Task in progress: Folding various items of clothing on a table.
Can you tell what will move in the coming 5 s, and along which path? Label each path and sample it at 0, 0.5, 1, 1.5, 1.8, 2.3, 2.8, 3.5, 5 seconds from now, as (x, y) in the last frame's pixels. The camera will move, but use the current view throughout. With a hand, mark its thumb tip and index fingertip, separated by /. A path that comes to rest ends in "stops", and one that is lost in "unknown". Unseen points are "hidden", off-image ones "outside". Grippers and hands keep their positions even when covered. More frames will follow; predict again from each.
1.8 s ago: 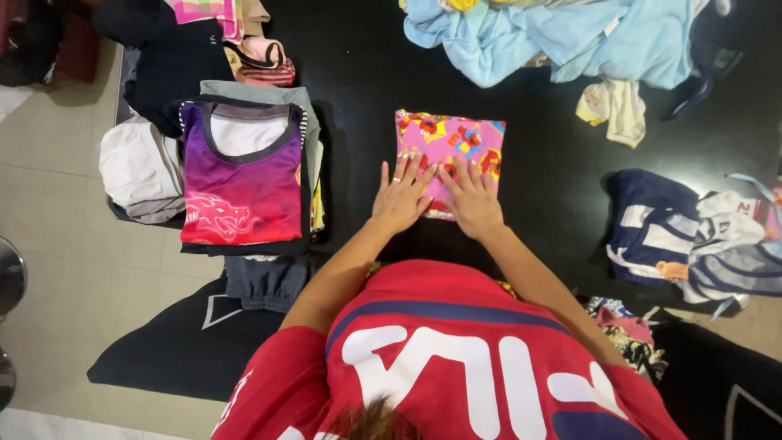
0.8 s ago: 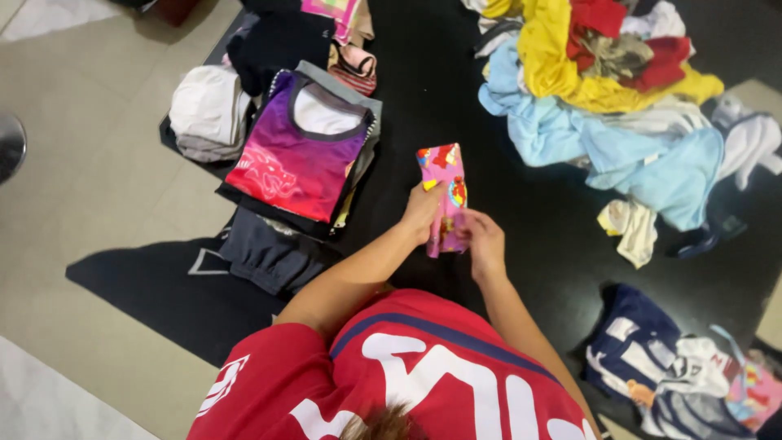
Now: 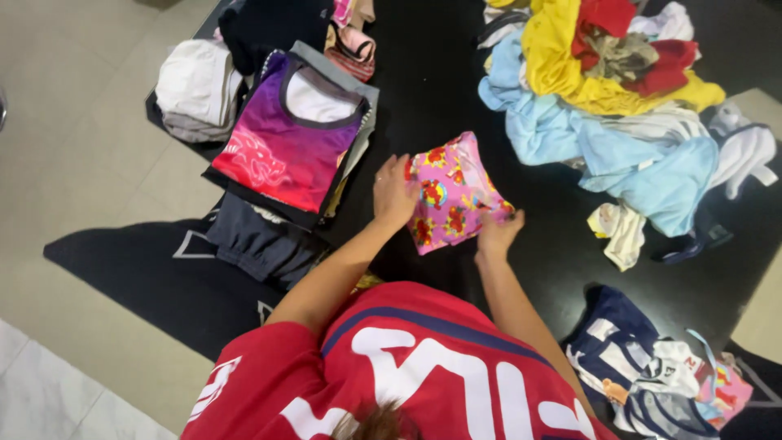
pink cartoon-print garment: (455, 193) (451, 200) (330, 150) (258, 159) (262, 159) (296, 137) (361, 158) stops
camouflage garment: (621, 55) (621, 55) (621, 55) (621, 55) (621, 55) (621, 55) (621, 55) (621, 55) (594, 166)
yellow garment: (572, 73) (572, 73) (572, 73) (572, 73) (572, 73) (572, 73) (572, 73) (551, 90) (507, 170)
red garment: (629, 43) (629, 43) (629, 43) (629, 43) (629, 43) (629, 43) (629, 43) (629, 43) (575, 125)
light blue garment: (611, 153) (611, 153) (611, 153) (611, 153) (611, 153) (611, 153) (611, 153) (611, 153) (727, 247)
small white cloth: hidden (478, 8) (478, 8) (478, 8) (478, 8) (478, 8) (478, 8) (478, 8) outside
left hand: (416, 182)/(403, 156) (429, 203)/(426, 184) (327, 157)/(301, 123) (328, 177)/(317, 144) (324, 176)/(313, 144) (346, 156)/(328, 120) (545, 148)/(586, 104) (557, 139)/(563, 127) (582, 164)/(603, 139)
right hand: (486, 211)/(519, 207) (461, 219)/(463, 215) (395, 175)/(396, 161) (336, 199)/(334, 167) (330, 210)/(333, 171) (415, 214)/(425, 178) (492, 270)/(521, 247) (497, 280)/(537, 245) (589, 188)/(632, 175)

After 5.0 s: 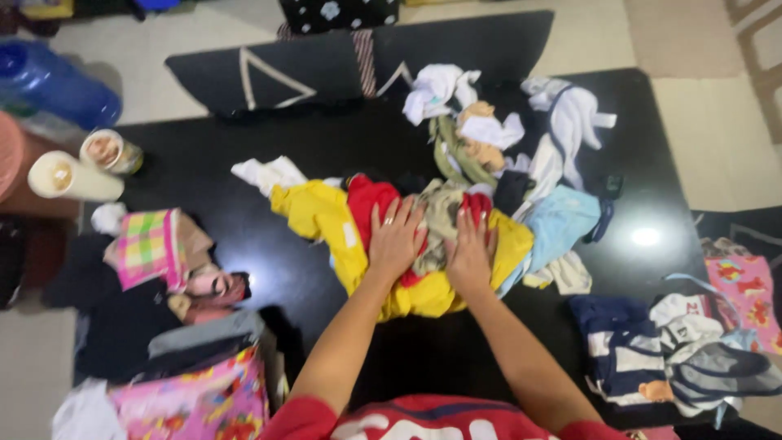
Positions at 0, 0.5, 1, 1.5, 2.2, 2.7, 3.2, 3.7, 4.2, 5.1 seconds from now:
camouflage garment: (436, 224) (431, 219) (451, 265) (496, 261) (420, 312) (424, 310) (442, 311) (431, 305) (437, 306) (434, 295)
red garment: (391, 214) (407, 222) stops
light blue garment: (552, 226) (534, 224) stops
left hand: (424, 232)/(421, 205) (355, 206)/(372, 195) (425, 289)/(435, 265) (352, 275)/(365, 253) (441, 317)/(435, 273) (457, 302)/(455, 296) (426, 275)/(424, 275) (415, 270)/(422, 267) (425, 294)/(440, 276) (434, 285)/(443, 282)
right hand: (446, 242)/(463, 212) (508, 233)/(492, 232) (537, 277)/(525, 279) (675, 264)/(667, 252) (470, 266)/(463, 264) (490, 275)/(485, 265) (498, 291)/(489, 274) (480, 302)/(488, 287) (473, 306)/(480, 296) (463, 295)/(467, 270)

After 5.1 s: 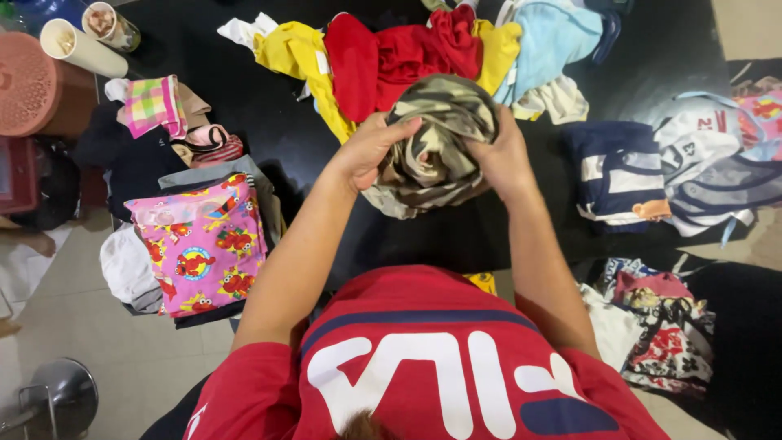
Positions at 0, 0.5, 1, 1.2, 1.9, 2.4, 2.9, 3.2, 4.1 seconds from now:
camouflage garment: (434, 147) (431, 147) (473, 143) (471, 148) (426, 171) (421, 190) (426, 183) (428, 180) (424, 167)
left hand: (422, 124)/(435, 123) (443, 169)/(439, 142) (333, 138)/(336, 126) (334, 132)/(335, 125) (326, 140)/(326, 117) (407, 162)/(387, 126) (403, 173)/(410, 150) (404, 154)/(408, 135) (362, 134)/(357, 124)
right hand: (459, 138)/(464, 110) (494, 117)/(499, 130) (651, 100)/(656, 107) (652, 107)/(660, 111) (470, 153)/(464, 131) (417, 146)/(415, 133) (441, 152)/(432, 133) (446, 152)/(441, 140) (497, 124)/(500, 129)

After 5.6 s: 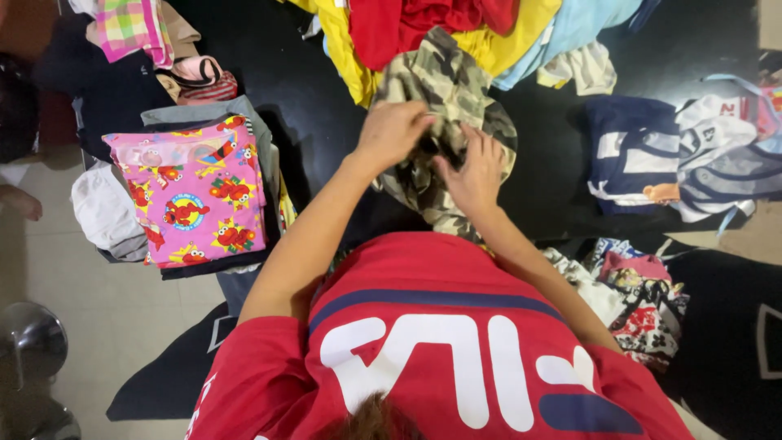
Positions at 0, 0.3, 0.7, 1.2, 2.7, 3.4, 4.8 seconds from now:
camouflage garment: (442, 128) (449, 166) (446, 122) (470, 140) (452, 136) (455, 148) (450, 143)
yellow garment: (360, 73) (360, 73) (360, 73) (360, 73) (360, 73) (361, 40) (405, 33)
red garment: (422, 22) (422, 22) (422, 22) (422, 22) (422, 22) outside outside
left hand: (433, 119)/(420, 122) (480, 99)/(465, 100) (336, 27)/(338, 46) (317, 86)/(321, 110) (411, 125)/(405, 86) (413, 68)/(431, 49) (383, 100)/(367, 78)
right hand: (438, 160)/(464, 124) (486, 133)/(497, 112) (539, 149)/(552, 117) (657, 128)/(672, 85) (503, 157)/(518, 125) (445, 203)/(439, 155) (538, 125)/(554, 110)

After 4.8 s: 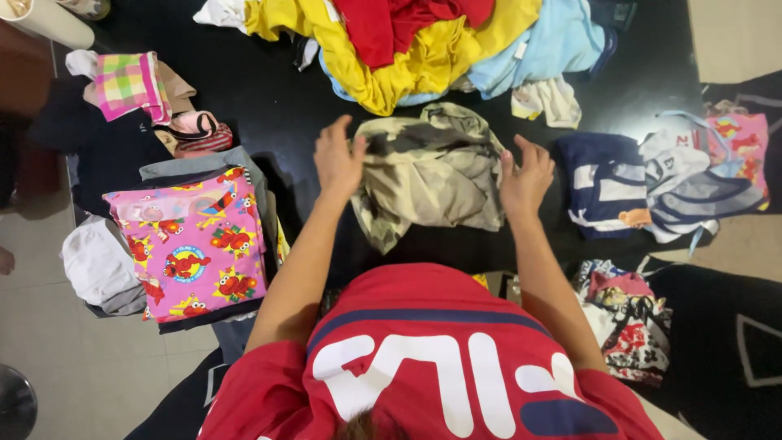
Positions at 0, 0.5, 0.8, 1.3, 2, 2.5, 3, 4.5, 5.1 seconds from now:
camouflage garment: (428, 174) (430, 169) (430, 171) (437, 170) (410, 164) (427, 162) (440, 121) (435, 149) (446, 133)
left hand: (362, 137)/(346, 118) (362, 160)/(359, 152) (360, 159)/(355, 152) (318, 120)/(310, 113) (250, 120)/(248, 113) (276, 120)/(267, 100) (200, 83)/(210, 66) (388, 127)/(403, 107) (324, 97)/(328, 79)
right hand: (506, 154)/(519, 140) (481, 191)/(512, 162) (485, 189)/(492, 185) (595, 156)/(599, 155) (568, 160)/(567, 147) (615, 144)/(623, 137) (771, 78)/outside (476, 183)/(509, 148) (548, 148)/(572, 127)

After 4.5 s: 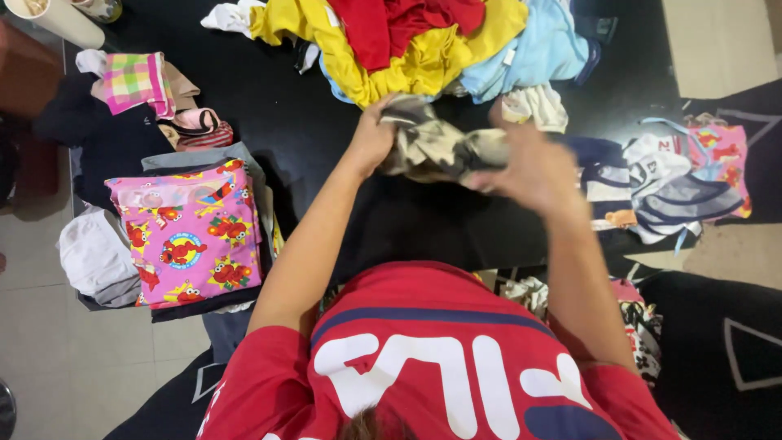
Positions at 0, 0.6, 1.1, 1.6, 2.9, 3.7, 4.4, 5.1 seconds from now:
camouflage garment: (440, 144) (453, 121) (453, 119) (456, 127) (426, 205) (431, 204) (431, 225) (442, 181)
left hand: (395, 123)/(410, 105) (337, 85)/(342, 66) (301, 58)/(318, 42) (317, 129)/(304, 90) (392, 206)/(372, 179) (370, 144)/(356, 119) (349, 199)/(343, 179) (317, 122)/(313, 116)
right hand: (479, 177)/(512, 144) (549, 141)/(572, 121) (596, 112)/(599, 91) (614, 104)/(606, 91) (454, 229)/(474, 201) (517, 129)/(532, 137) (506, 218)/(507, 223) (624, 121)/(622, 124)

